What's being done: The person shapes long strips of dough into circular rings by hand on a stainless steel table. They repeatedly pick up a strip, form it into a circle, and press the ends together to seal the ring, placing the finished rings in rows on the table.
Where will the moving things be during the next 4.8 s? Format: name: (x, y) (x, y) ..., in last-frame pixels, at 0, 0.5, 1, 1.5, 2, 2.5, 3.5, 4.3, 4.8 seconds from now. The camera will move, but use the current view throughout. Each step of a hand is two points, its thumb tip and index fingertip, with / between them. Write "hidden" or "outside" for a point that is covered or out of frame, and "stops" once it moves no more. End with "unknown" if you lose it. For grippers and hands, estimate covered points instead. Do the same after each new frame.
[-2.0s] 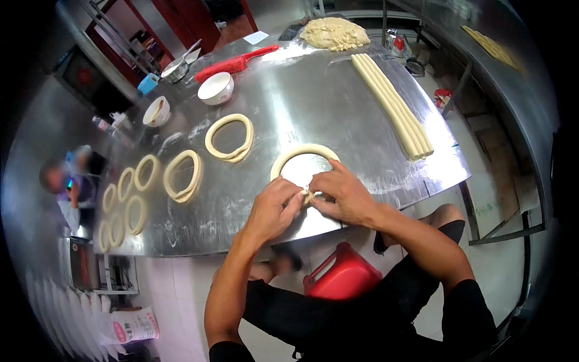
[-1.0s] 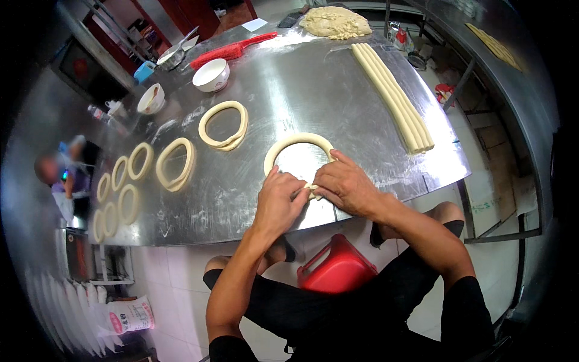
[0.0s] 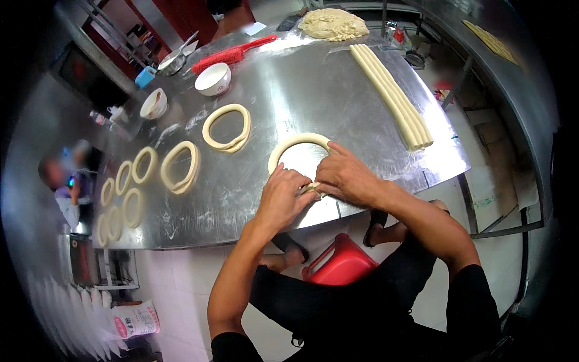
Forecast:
dough strip ring: (302, 138) (304, 138) (309, 110) (306, 135) stops
left hand: (316, 195)/(309, 183) (318, 192)/(312, 185) (329, 174)/(324, 168) (306, 194)/(293, 178) (307, 185)/(306, 179) (308, 189)/(310, 178) (310, 188)/(308, 177) (304, 184)/(303, 177) (307, 186)/(310, 171)
right hand: (322, 191)/(318, 181) (329, 145)/(333, 132) (315, 117)/(319, 107) (318, 181)/(316, 166) (321, 186)/(322, 177) (318, 188)/(320, 177) (319, 187)/(320, 175) (314, 186)/(313, 178) (314, 188)/(312, 173)

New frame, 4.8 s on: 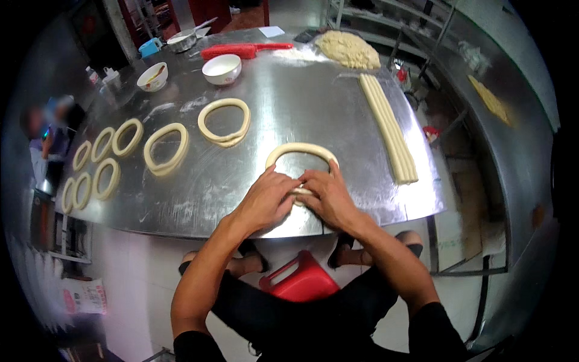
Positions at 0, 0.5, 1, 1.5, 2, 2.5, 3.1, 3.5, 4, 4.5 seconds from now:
dough strip ring: (301, 147) (296, 149) (298, 147) (300, 148) (300, 147) (300, 152) (300, 152) (301, 146) (283, 145) (293, 86)
left hand: (292, 198)/(298, 184) (303, 200)/(304, 190) (301, 198)/(302, 190) (297, 208)/(302, 192) (304, 217)/(304, 185) (291, 212)/(297, 196) (294, 212)/(298, 199) (302, 180)/(303, 168) (291, 68)/(286, 72) (274, 134)/(277, 117)
right hand: (298, 201)/(298, 186) (318, 215)/(306, 198) (318, 211)/(306, 193) (316, 213)/(308, 203) (321, 215)/(302, 200) (317, 228)/(305, 211) (326, 212)/(317, 195) (327, 173)/(322, 170) (302, 73)/(306, 81) (309, 127)/(302, 116)

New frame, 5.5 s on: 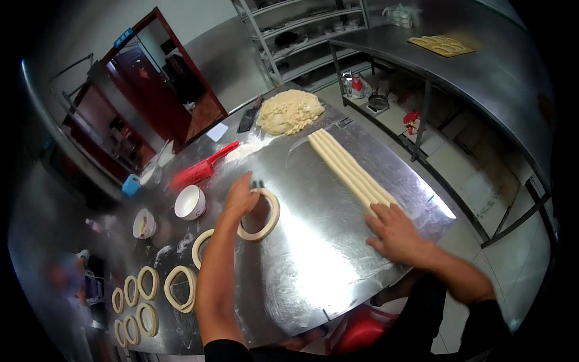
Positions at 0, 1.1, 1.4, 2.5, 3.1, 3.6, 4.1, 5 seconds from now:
dough strip ring: (342, 174) (352, 184) (313, 222) (280, 279) (291, 274) (312, 260) (292, 274) (291, 273)
left hand: (255, 193)/(251, 172) (290, 162)/(284, 158) (244, 240)/(242, 227) (247, 305)/(242, 299) (277, 294)/(268, 286) (300, 274)/(295, 266) (249, 309)/(244, 302) (244, 308)/(238, 300)
right hand: (369, 240)/(368, 218) (368, 250)/(366, 230) (368, 229)/(369, 218) (258, 299)/(257, 291) (301, 274)/(301, 266) (341, 250)/(341, 242) (339, 261)/(336, 247) (354, 240)/(355, 233)

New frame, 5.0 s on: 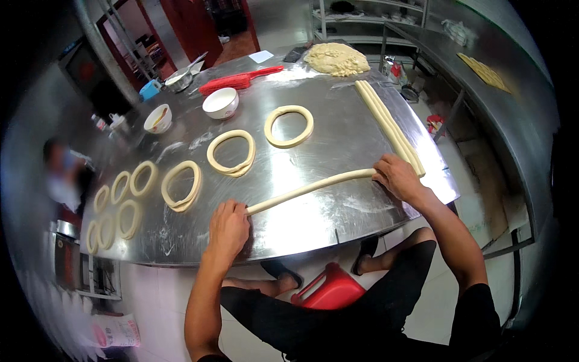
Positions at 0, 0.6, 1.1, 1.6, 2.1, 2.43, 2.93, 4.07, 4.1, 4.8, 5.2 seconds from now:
dough strip ring: (312, 186) (328, 193) (313, 156) (304, 156) (307, 161) stops
left hand: (248, 216)/(244, 206) (289, 229)/(277, 210) (270, 202)/(257, 197) (299, 226)/(301, 210) (319, 211)/(316, 201) (313, 219)/(313, 209) (311, 218)/(308, 206) (309, 214)/(315, 200) (310, 215)/(316, 202) (315, 213)/(315, 208) (314, 213)/(316, 208)
right hand: (375, 177)/(377, 172) (380, 207)/(382, 194) (353, 184)/(361, 174) (339, 213)/(328, 206) (331, 208)/(327, 198) (335, 207)/(331, 199) (318, 216)/(318, 208) (333, 219)/(329, 208) (335, 218)/(331, 209) (328, 213)/(326, 204) (329, 213)/(326, 205)

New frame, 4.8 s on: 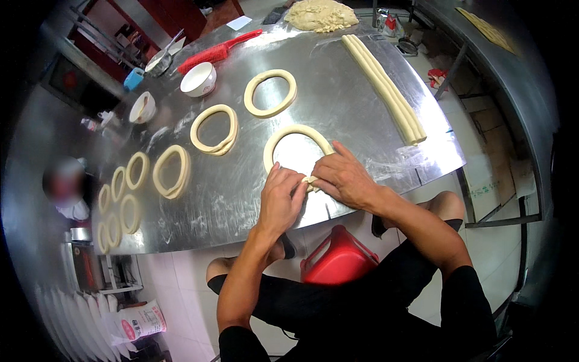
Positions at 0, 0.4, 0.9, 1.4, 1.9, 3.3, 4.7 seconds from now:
dough strip ring: (296, 129) (294, 129) (290, 129) (292, 129) (293, 129) (304, 112) (313, 136)
left hand: (305, 185)/(304, 180) (304, 186)/(306, 179) (304, 187)/(304, 178) (310, 192)/(303, 175) (312, 185)/(308, 177) (328, 159)/(321, 156) (299, 191)/(305, 181)
right hand: (318, 184)/(316, 175) (319, 185)/(315, 176) (317, 184)/(312, 171) (317, 184)/(313, 173) (324, 185)/(321, 174) (319, 111)/(326, 104) (313, 191)/(313, 180)

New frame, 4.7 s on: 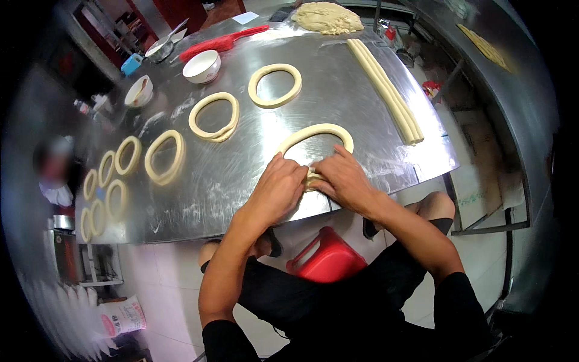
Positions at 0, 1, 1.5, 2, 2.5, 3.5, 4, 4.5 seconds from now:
dough strip ring: (318, 129) (316, 130) (319, 127) (319, 128) (315, 128) (314, 129) (328, 128) (335, 71)
left hand: (300, 183)/(306, 173) (312, 194)/(308, 174) (309, 182)/(305, 173) (296, 180)/(297, 171) (294, 178)/(296, 169) (292, 156)/(268, 153) (312, 121)/(311, 118) (324, 113)/(328, 100)
right hand: (314, 184)/(314, 172) (320, 187)/(320, 172) (323, 184)/(323, 169) (307, 183)/(308, 172) (303, 185)/(309, 173) (334, 137)/(342, 129) (354, 127)/(352, 117) (358, 108)/(351, 94)

